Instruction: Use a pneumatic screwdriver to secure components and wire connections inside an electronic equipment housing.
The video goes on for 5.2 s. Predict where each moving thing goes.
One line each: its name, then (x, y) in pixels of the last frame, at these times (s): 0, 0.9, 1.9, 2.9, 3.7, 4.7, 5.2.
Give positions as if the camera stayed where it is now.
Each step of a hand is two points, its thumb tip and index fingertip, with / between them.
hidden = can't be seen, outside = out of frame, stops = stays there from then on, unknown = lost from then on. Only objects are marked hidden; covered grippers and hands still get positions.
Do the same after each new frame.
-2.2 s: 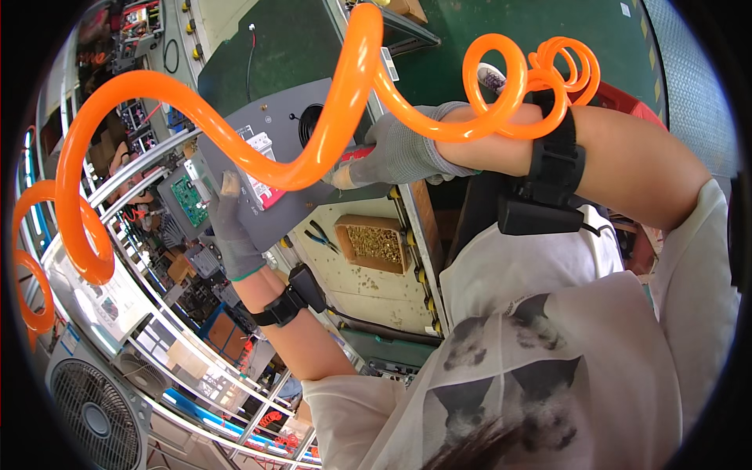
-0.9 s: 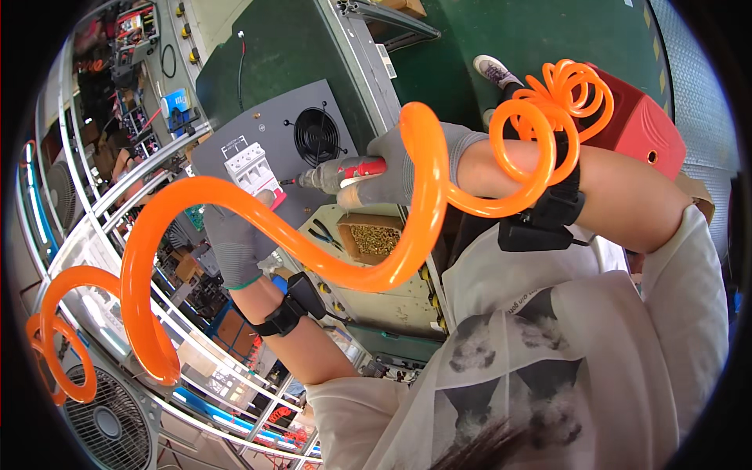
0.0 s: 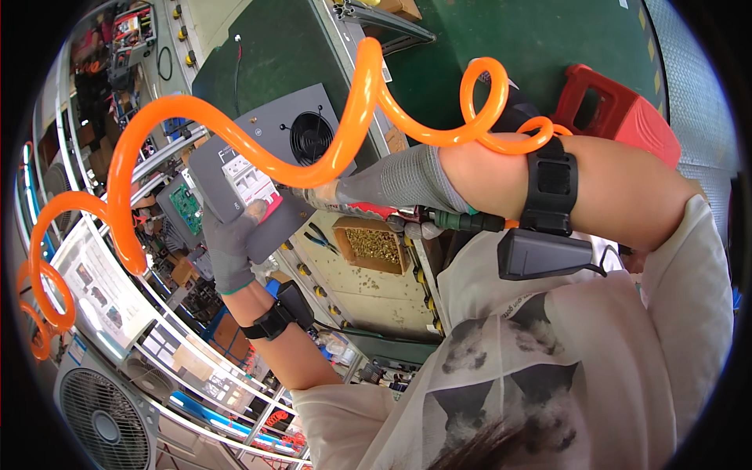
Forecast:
red and grey pneumatic screwdriver: (367, 208) (352, 168) (350, 181) (350, 205) (350, 177) (414, 222) (421, 219)
orange coiled air hose: (370, 94) (422, 148) (391, 195) (335, 116) (314, 136) outside outside
left hand: (258, 205)/(239, 179) (255, 203)/(243, 186) (241, 196)/(241, 174) (227, 198)/(237, 180) (198, 223)/(208, 213) (321, 240)/(340, 220) (315, 241)/(344, 222)
right hand: (313, 191)/(384, 216) (380, 167)/(425, 177) (365, 175)/(417, 195) (423, 150)/(465, 176) (302, 187)/(370, 192) (439, 253)/(450, 222) (448, 254)/(456, 209)

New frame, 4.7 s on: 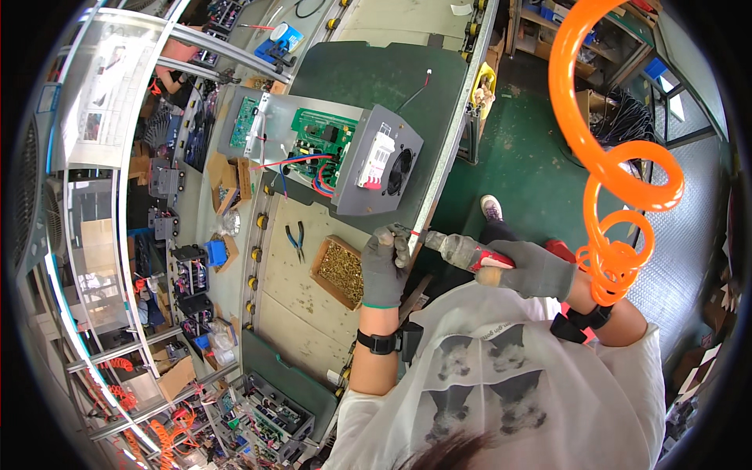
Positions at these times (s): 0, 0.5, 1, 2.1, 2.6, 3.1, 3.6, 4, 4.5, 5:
red and grey pneumatic screwdriver: (472, 255) (465, 259) (465, 264) (439, 216) (426, 213) (422, 213) (430, 207) (530, 223) (519, 130) hidden
orange coiled air hose: (611, 176) (588, 189) (588, 194) (489, 160) (505, 130) (496, 123) (508, 98) (664, 59) outside outside
left hand: (381, 231)/(396, 229) (378, 228)/(397, 232) (388, 233)/(394, 233) (353, 181)/(342, 174) (358, 181)/(342, 181) (358, 181)/(345, 181) (364, 178)/(348, 179) (377, 171)/(359, 173) (378, 180)/(362, 172) (386, 188)/(370, 182)
right hand: (485, 276)/(486, 267) (475, 285)/(483, 266) (479, 288)/(476, 268) (423, 239)/(434, 227) (426, 221)/(442, 235) (421, 222)/(436, 234) (436, 234)/(449, 227) (541, 251)/(545, 235) (530, 143)/(535, 129) (488, 129)/(489, 123)

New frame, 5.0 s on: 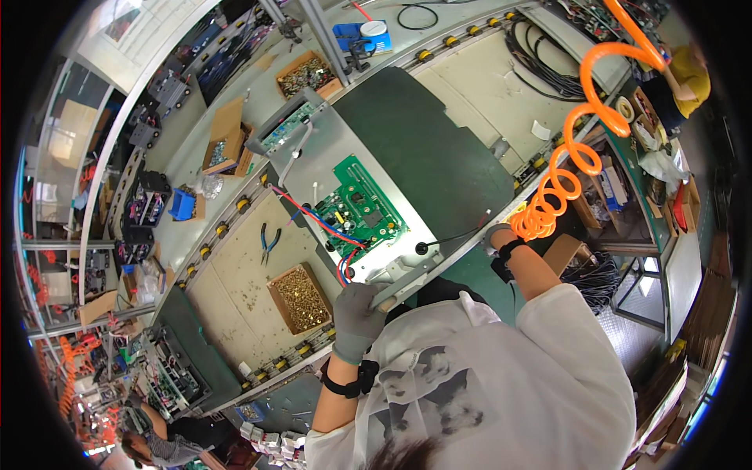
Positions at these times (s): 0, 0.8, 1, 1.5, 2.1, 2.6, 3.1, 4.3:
orange coiled air hose: (582, 135) (440, 186) stops
thin black fan lead with white plug: (458, 236) (380, 250) (375, 256) (376, 246) (443, 243) (446, 239) (450, 230) (439, 238)
left hand: (394, 300)/(384, 287) (365, 270)/(358, 252) (366, 267)/(360, 249) (359, 257)/(354, 246) (366, 271)/(355, 250) (361, 271)/(358, 251) (341, 277)/(342, 267) (372, 265)/(372, 255)
right hand: (486, 248)/(489, 240) (403, 252)/(388, 244) (393, 258)/(379, 249) (385, 246)/(381, 239) (416, 221)/(420, 220) (418, 220)/(424, 212) (428, 219)/(433, 218) (421, 223)/(423, 219)

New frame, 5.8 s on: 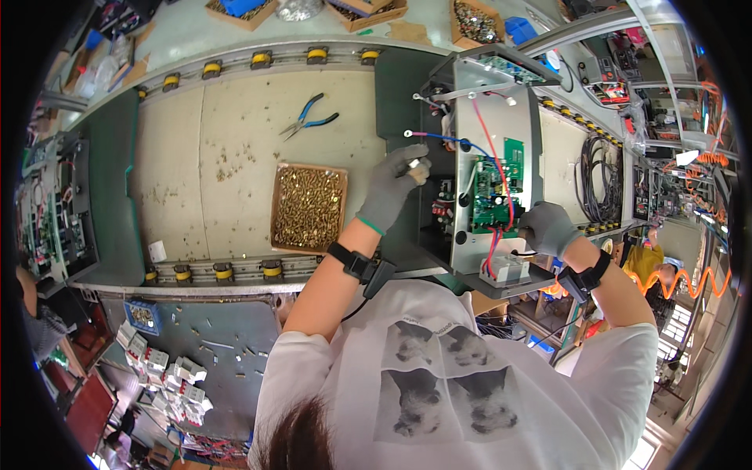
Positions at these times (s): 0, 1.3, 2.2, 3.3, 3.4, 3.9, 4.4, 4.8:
thin black fan lead with white plug: (526, 254) (536, 240) stops
left hand: (423, 170)/(424, 152) (453, 196)/(451, 184) (455, 196)/(453, 185) stops
right hand: (526, 230)/(525, 230) (506, 155)/(501, 146) (507, 161)/(495, 142) (509, 155)/(502, 150) (509, 157)/(501, 151) (504, 160)/(499, 154) (510, 162)/(505, 157) (511, 162)/(501, 156)

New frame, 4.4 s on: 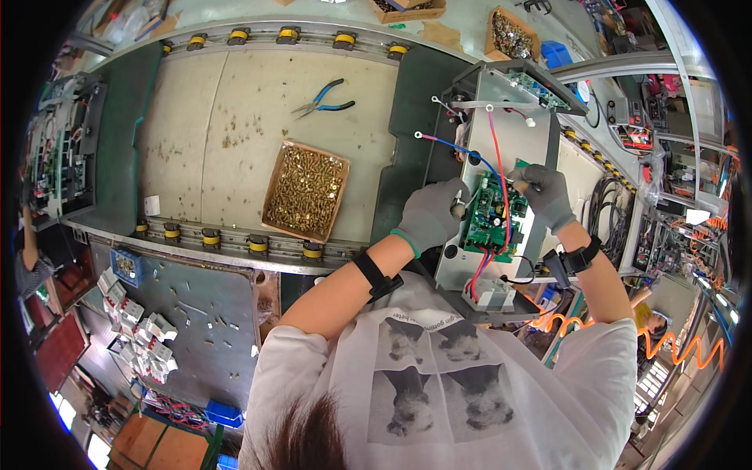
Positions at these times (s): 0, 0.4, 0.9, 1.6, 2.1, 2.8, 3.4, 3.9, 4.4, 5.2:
red and blue wires with ring terminals: (492, 164) (492, 164) (492, 164) (492, 164) (492, 164) (492, 164) (500, 171) (549, 272) (543, 293) (547, 300)
left hand: (457, 209)/(462, 197) (456, 208)/(462, 196) (458, 206)/(462, 196) (456, 208)/(461, 196) (459, 206)/(460, 193) (458, 206)/(458, 194) (405, 190)/(417, 178) (425, 231)/(428, 224) (440, 220)/(440, 212) (451, 214)/(454, 211)
right hand: (520, 185)/(515, 179) (520, 185)/(511, 177) (523, 175)/(515, 167) (523, 180)/(515, 173) (527, 184)/(520, 177) (521, 182)/(517, 174) (496, 184)/(501, 182) (566, 279)/(554, 264) (583, 296)/(568, 287) (575, 300)/(561, 289)

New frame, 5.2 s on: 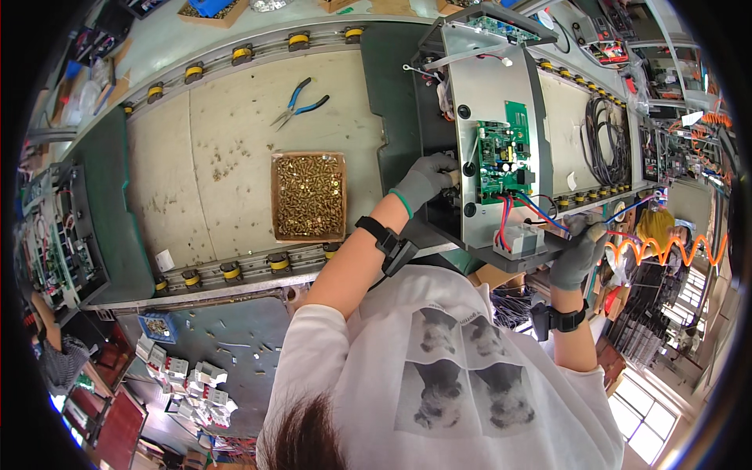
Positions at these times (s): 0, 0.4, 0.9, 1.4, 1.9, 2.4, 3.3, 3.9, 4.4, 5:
red and blue wires with ring terminals: (576, 231) (575, 233) (574, 234) (574, 234) (573, 233) (568, 233) (588, 220) (482, 196) (485, 190) (525, 192)
short white cable: (475, 149) (474, 149) (476, 149) (472, 152) (472, 152) (472, 155) (485, 150) (460, 145) (468, 143) (477, 154)
left hand: (457, 174)/(460, 171) (456, 175)/(459, 173) (457, 172)/(458, 172) (456, 180)/(463, 176) (455, 186)/(461, 177) (466, 181)/(461, 159) (440, 117)/(441, 108) (457, 141)/(457, 132) (461, 141)/(465, 137) (468, 181)/(457, 168)
right hand: (602, 224)/(586, 217) (601, 224)/(584, 220) (600, 223)/(582, 221) (596, 222)/(583, 219) (593, 218)/(579, 220) (587, 223)/(572, 219) (590, 220)/(580, 212) (470, 163)/(466, 157) (486, 138)/(485, 133) (494, 137)/(499, 140)

